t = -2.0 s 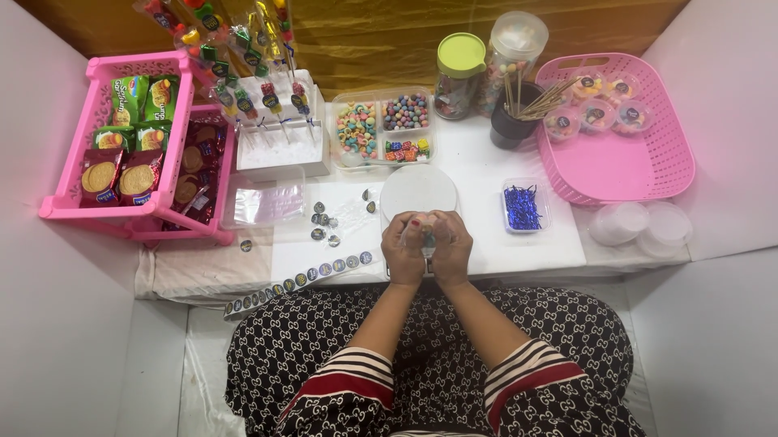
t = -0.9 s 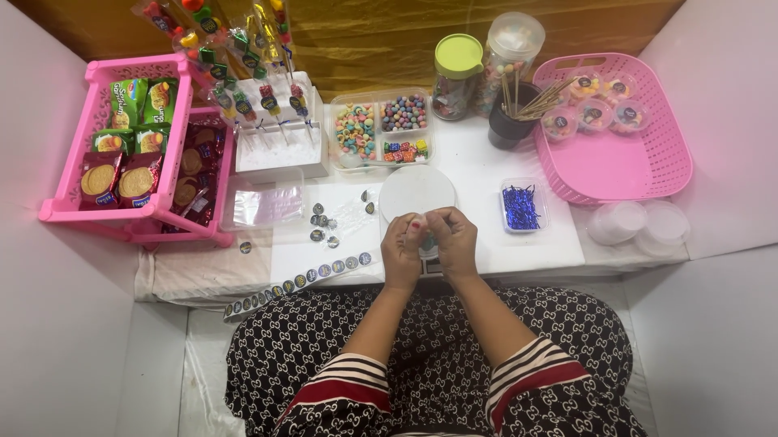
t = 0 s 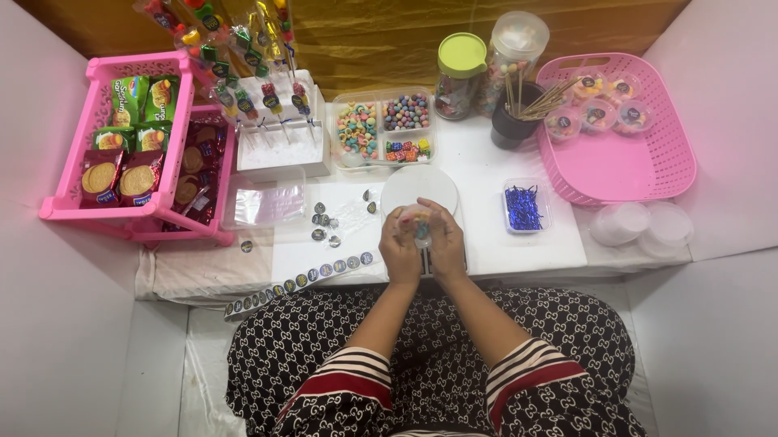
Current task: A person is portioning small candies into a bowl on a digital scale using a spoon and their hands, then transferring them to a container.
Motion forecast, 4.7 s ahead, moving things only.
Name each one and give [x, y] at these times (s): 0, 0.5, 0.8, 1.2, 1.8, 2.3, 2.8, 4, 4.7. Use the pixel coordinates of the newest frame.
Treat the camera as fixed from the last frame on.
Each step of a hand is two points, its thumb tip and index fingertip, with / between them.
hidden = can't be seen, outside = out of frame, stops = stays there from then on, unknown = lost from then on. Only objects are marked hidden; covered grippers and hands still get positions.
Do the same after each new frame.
small clear lidded candy cup: [419, 227] [424, 223] [419, 214] [419, 208] [429, 207] stops
left hand: [402, 217]/[410, 210] [413, 213]/[405, 199] [409, 207]/[402, 200] [409, 204]/[401, 196] [389, 246]/[388, 223] [407, 255]/[399, 229] [410, 261]/[399, 224] [414, 257]/[392, 215] [410, 264]/[390, 216]
right hand: [436, 210]/[419, 199] [427, 201]/[428, 206] [428, 207]/[430, 201] [438, 203]/[439, 195] [443, 256]/[463, 199] [445, 259]/[468, 201] [447, 246]/[473, 197] [447, 257]/[466, 191] [444, 257]/[463, 193]

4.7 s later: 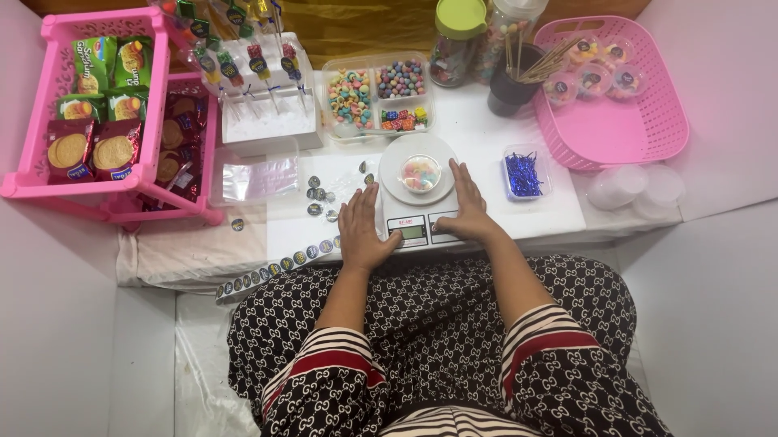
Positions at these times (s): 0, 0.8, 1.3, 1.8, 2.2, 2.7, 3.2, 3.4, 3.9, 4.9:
round dark label sticker: [320, 194] [320, 194] [312, 195] [306, 193] [300, 190] [291, 186] [344, 179] [374, 181] [409, 170] [419, 170]
left hand: [400, 234]/[378, 185] [328, 207]/[312, 190] [325, 203]/[318, 198] [319, 199]/[315, 200] [313, 198]/[312, 197] [301, 188]/[302, 189] [343, 186]/[345, 186] [363, 186]/[369, 186] [417, 186]/[402, 174] [409, 173]/[409, 173]
right hand: [434, 225]/[451, 159] [429, 204]/[450, 161] [435, 187]/[457, 157] [340, 241]/[338, 207] [333, 232]/[339, 204] [348, 221]/[337, 204] [371, 191]/[357, 182] [391, 170]/[386, 172] [414, 173]/[412, 169] [424, 174]/[423, 168]

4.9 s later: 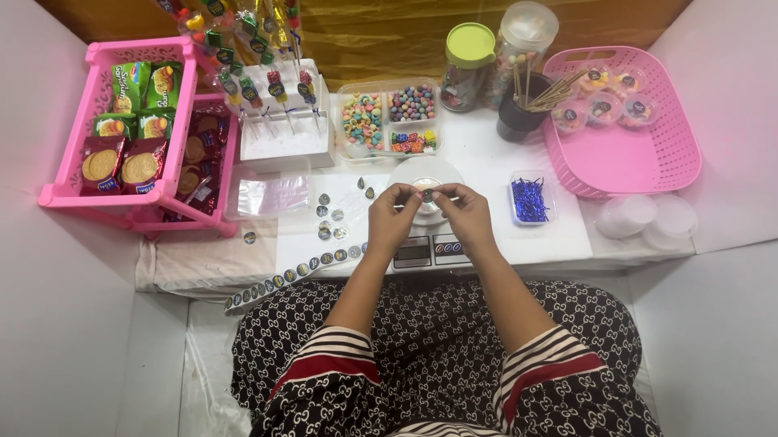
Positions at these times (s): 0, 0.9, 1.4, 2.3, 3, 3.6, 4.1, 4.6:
left hand: [420, 196]/[420, 196] [421, 195]/[418, 196] [418, 197]/[417, 195] [426, 208]/[423, 190] [436, 220]/[424, 189] stops

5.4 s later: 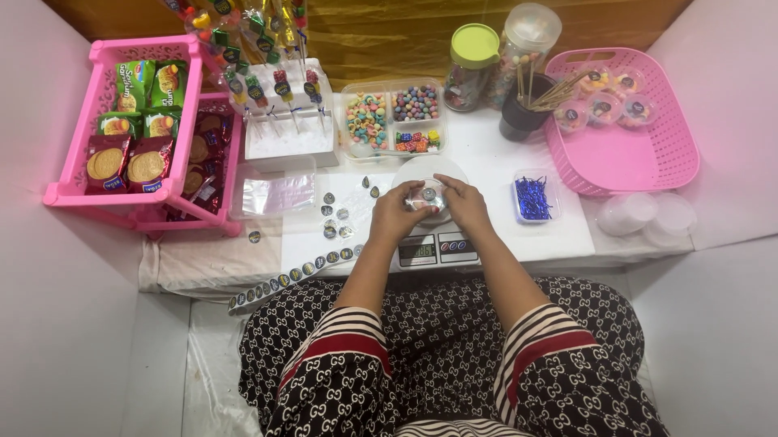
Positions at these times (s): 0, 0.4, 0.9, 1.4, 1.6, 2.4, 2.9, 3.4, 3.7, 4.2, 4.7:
small clear lidded candy cup: [427, 198] [429, 199] [430, 199] [430, 199] [430, 199] [429, 200] [471, 194] [633, 146] [626, 159] [639, 156] [652, 148]
round dark label sticker: [428, 193] [428, 195] [430, 196] [430, 196] [430, 196] [431, 195] [473, 192] [635, 145] [629, 157] [641, 151] [655, 146]
left hand: [435, 212]/[423, 185] [419, 201]/[410, 181] [400, 226]/[392, 208] [400, 230]/[391, 210] [400, 229]/[391, 210] [396, 227]/[390, 211] [398, 226]/[390, 211] [403, 225]/[390, 212] [405, 228]/[389, 214] stops
right hand: [446, 191]/[436, 180] [450, 203]/[455, 181] [443, 247]/[462, 190] [448, 248]/[461, 190] [448, 248]/[460, 190] [449, 195]/[454, 185] [485, 186]/[486, 184] [655, 146]/[660, 140] [648, 159]/[657, 154] [650, 161]/[642, 158] [657, 153]/[655, 152]

